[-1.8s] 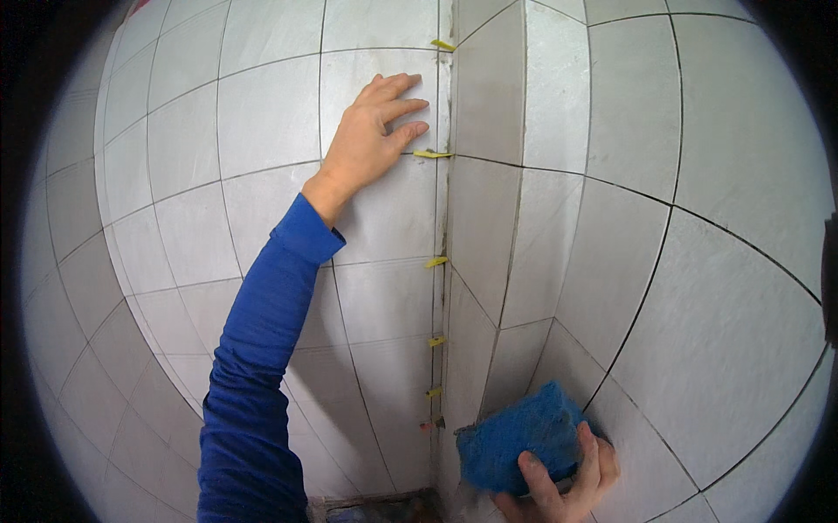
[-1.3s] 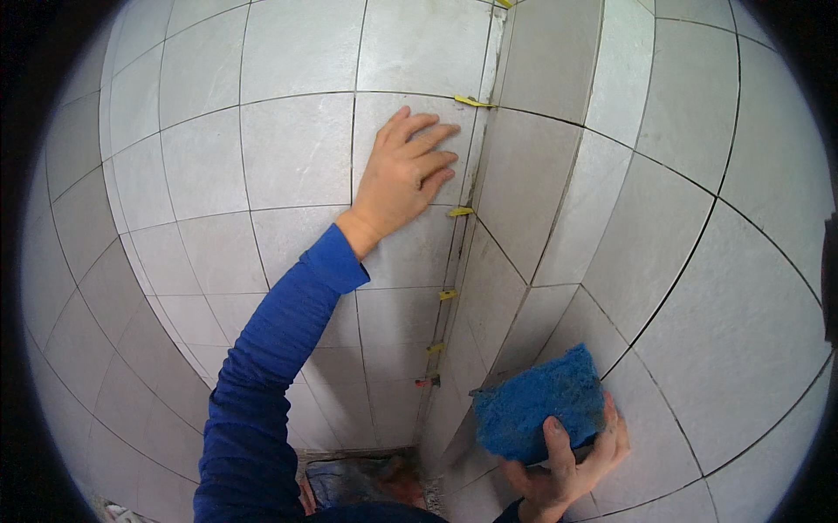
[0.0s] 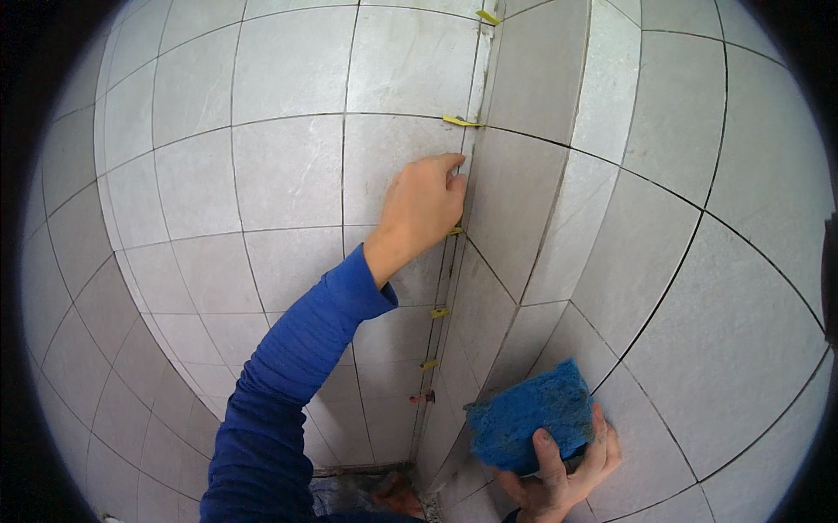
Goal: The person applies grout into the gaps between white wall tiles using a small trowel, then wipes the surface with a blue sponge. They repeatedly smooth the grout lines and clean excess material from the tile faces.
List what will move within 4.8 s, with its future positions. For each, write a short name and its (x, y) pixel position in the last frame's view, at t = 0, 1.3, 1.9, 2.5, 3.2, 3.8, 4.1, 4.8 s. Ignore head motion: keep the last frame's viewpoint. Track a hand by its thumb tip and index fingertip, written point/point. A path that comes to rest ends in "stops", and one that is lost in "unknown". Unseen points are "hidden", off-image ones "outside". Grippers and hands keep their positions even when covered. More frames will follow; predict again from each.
blue sponge: (533, 417) (532, 417) (558, 417) (542, 419) (531, 418) (529, 416) (533, 415) (520, 416)
left hand: (460, 180)/(463, 159) (463, 127)/(461, 123) (464, 182)/(461, 175) (461, 212)/(462, 191) (456, 222)/(456, 198) (458, 219)/(457, 198) (457, 219)/(458, 198) (446, 289)/(454, 256)
right hand: (502, 466)/(531, 432) (494, 465)/(533, 431) (514, 460)/(559, 433) (501, 460)/(542, 434) (484, 466)/(519, 437) (487, 463)/(522, 433) (493, 463)/(527, 433) (493, 462)/(512, 432)

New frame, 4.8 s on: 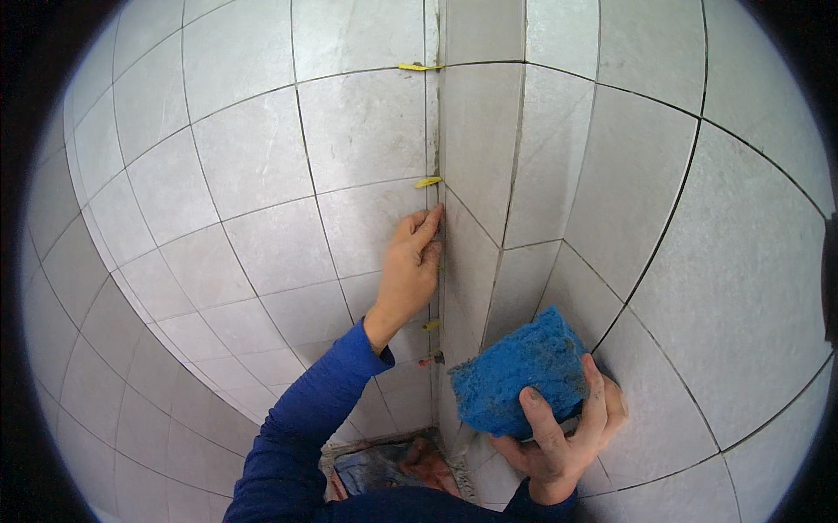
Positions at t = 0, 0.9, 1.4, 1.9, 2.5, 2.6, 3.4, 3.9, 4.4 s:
blue sponge: (521, 374) (520, 373) (520, 369) (517, 370) (518, 368) (517, 368) (507, 372) (507, 366) (507, 364)
left hand: (435, 244)/(439, 209) (385, 194)/(388, 171) (306, 49)/(311, 42) (305, 52)/(310, 48) (306, 55)/(311, 53) (305, 56)/(309, 54) outside outside outside
right hand: (498, 426)/(513, 393) (501, 425)/(515, 388) (506, 428)/(518, 387) (500, 430)/(513, 389) (501, 426)/(514, 387) (501, 425)/(512, 387) (485, 425)/(489, 389) stops

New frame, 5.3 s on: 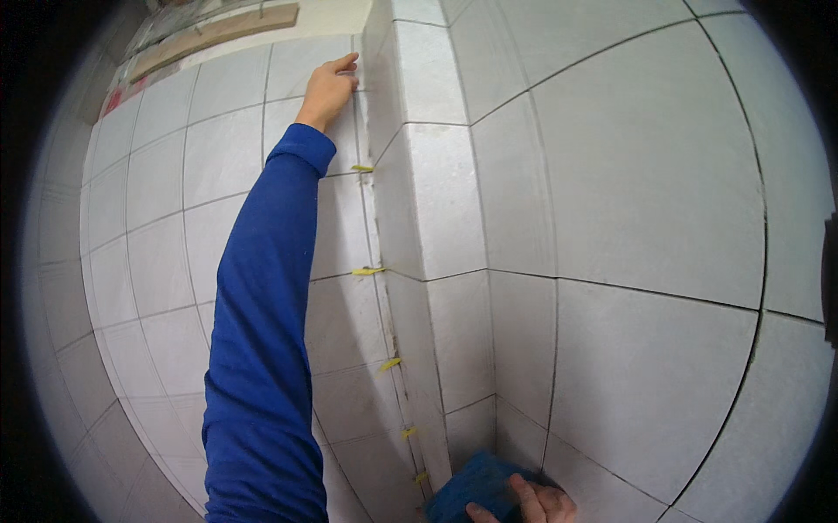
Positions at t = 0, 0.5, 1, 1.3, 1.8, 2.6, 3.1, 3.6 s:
blue sponge: (479, 490) (503, 501) outside outside hidden hidden hidden hidden
left hand: (349, 81)/(356, 56) (268, 167)/(275, 152) (269, 167)/(276, 156) (250, 272)/(266, 263) (329, 417)/(342, 405) outside outside outside
right hand: outside/(468, 512) outside/(505, 515) outside outside unknown

